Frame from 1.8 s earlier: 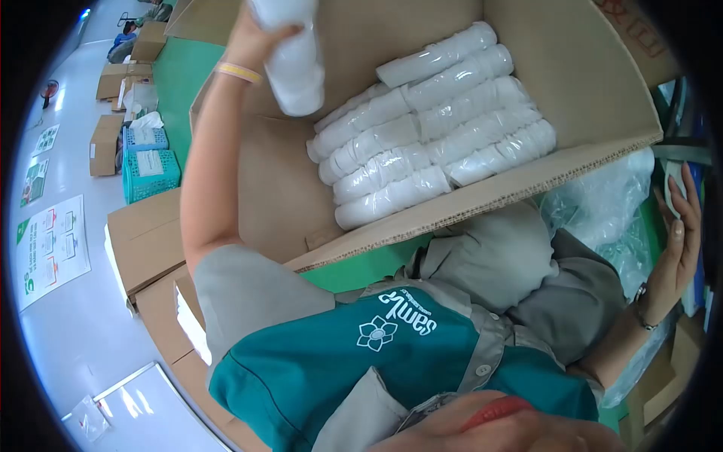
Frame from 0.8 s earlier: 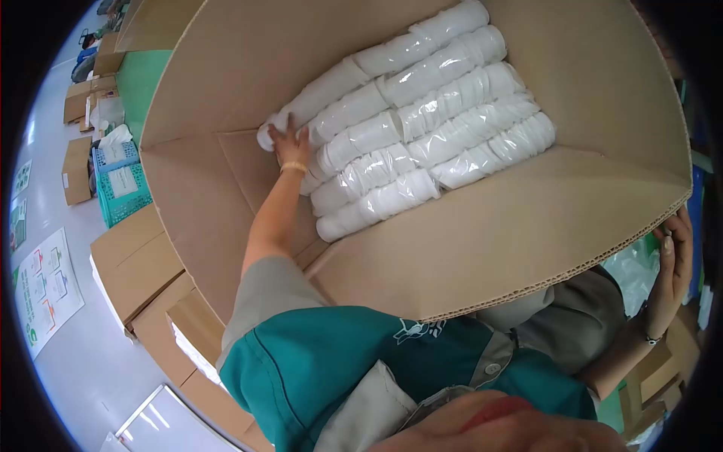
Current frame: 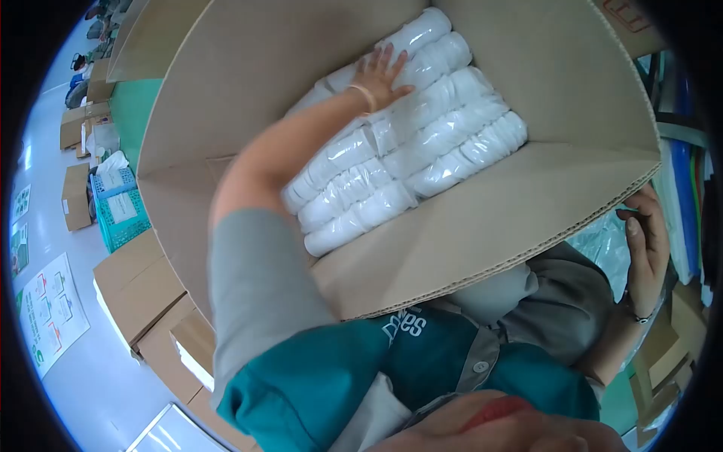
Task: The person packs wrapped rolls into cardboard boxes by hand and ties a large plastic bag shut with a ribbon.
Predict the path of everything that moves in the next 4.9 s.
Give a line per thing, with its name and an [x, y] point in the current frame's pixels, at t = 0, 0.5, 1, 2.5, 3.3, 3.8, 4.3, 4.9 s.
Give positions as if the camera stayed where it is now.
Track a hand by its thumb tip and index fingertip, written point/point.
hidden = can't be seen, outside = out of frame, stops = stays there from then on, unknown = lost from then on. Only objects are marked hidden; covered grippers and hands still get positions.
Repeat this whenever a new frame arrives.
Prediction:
wrapped white roll: hidden hidden hidden [249, 60] [402, 121] [320, 109] hidden hidden
clear plastic bag: [601, 243] [601, 243] [601, 243] [601, 243] [523, 114] [468, 62] [584, 161] [605, 213]
left hand: [268, 158]/[259, 150] [270, 107]/[269, 89] unknown
right hand: [679, 163]/[671, 142] [583, 246]/[584, 249] [676, 283]/[677, 275] [652, 177]/[643, 146] [641, 173]/[631, 150] [654, 158]/[646, 141] [672, 201]/[669, 190] [603, 197]/[600, 198]

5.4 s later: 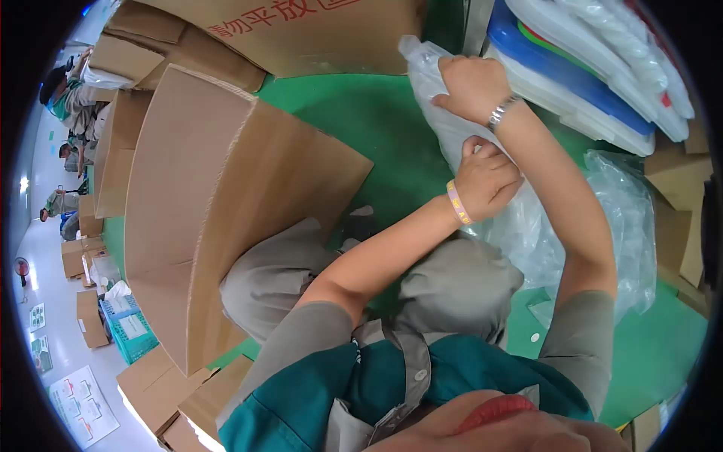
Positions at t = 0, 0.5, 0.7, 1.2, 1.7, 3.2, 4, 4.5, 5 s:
wrapped white roll: hidden hidden hidden hidden hidden [481, 89] hidden hidden [599, 251]
clear plastic bag: [480, 158] [178, 197] [232, 160] [301, 131] [417, 79] [654, 333] stops
left hand: [464, 9]/outside [118, 158]/[139, 124] [228, 156]/[229, 128] [363, 177]/[359, 141] [310, 130]/[309, 99] [464, 100]/[466, 102] unknown
right hand: [574, 15]/[557, 9] [457, 87]/[446, 80] [470, 100]/[464, 95] [475, 97]/[470, 94] [485, 145]/[502, 129] [545, 138]/[544, 136] unknown

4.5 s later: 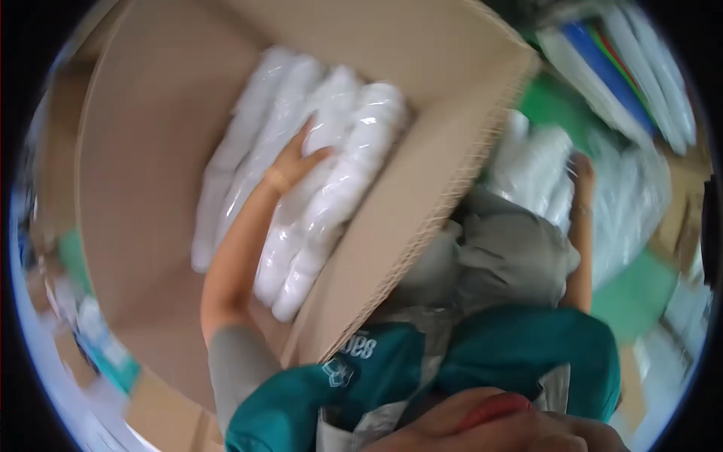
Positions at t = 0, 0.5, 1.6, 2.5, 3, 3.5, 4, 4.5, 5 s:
wrapped white roll: hidden [282, 176] [449, 115] stops
wrapped white roll: hidden [511, 146] [399, 60] [253, 123] stops
wrapped white roll: hidden hidden hidden [344, 79] [172, 205] [261, 133] [231, 161] stops
wrapped white roll: hidden hidden hidden hidden [343, 104] [343, 104] [376, 90] [277, 90] [195, 169]

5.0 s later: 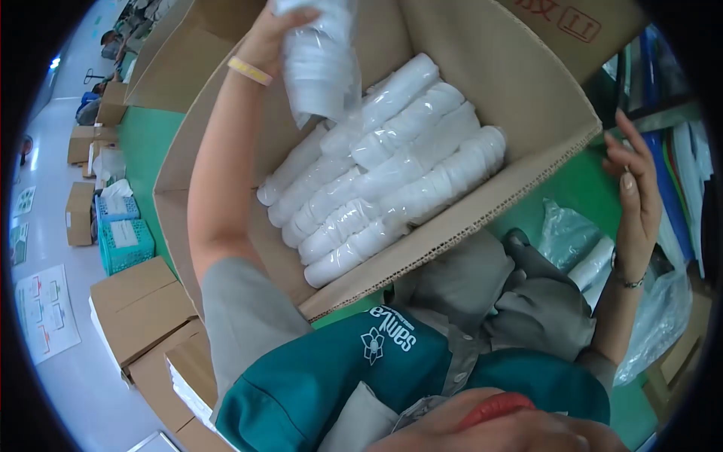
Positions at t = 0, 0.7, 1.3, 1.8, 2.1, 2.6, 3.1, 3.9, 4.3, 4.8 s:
wrapped white roll: [320, 51] [362, 104] [333, 76] [460, 23] hidden hidden hidden hidden hidden hidden
wrapped white roll: [607, 253] [607, 253] [607, 253] [607, 253] [607, 253] [552, 310] [593, 219] [354, 22] [307, 18] [658, 62]
left hand: [322, 11]/outside [409, 50]/[402, 42] unknown
right hand: [625, 218]/[621, 212] [566, 242]/[566, 243] unknown

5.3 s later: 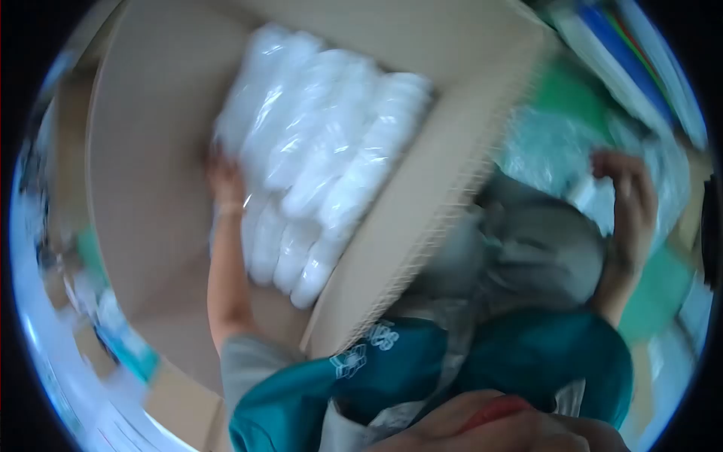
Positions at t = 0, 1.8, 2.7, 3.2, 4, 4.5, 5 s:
wrapped white roll: [246, 90] [322, 408] stops
wrapped white roll: [590, 201] hidden [232, 296] [214, 331] stops
open cardboard box: [299, 169] [299, 169] [299, 169] [227, 318] [319, 296] [347, 423] [347, 423]

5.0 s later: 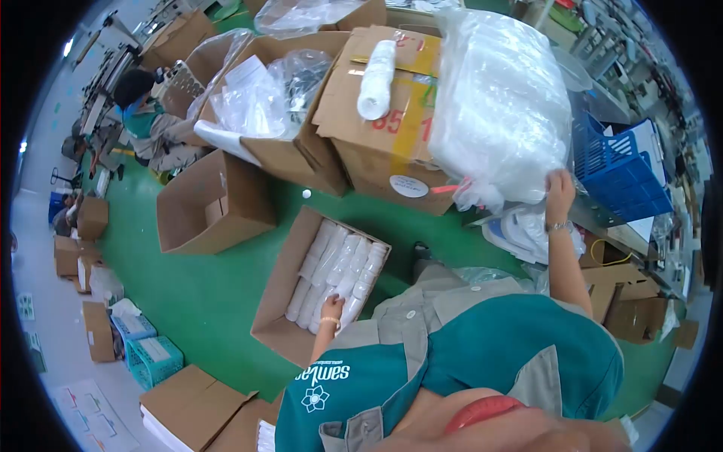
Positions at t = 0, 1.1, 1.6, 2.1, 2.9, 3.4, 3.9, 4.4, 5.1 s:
large bag of rolls with red ribbon: hidden [482, 151] [566, 30] [607, 93] outside hidden hidden hidden hidden

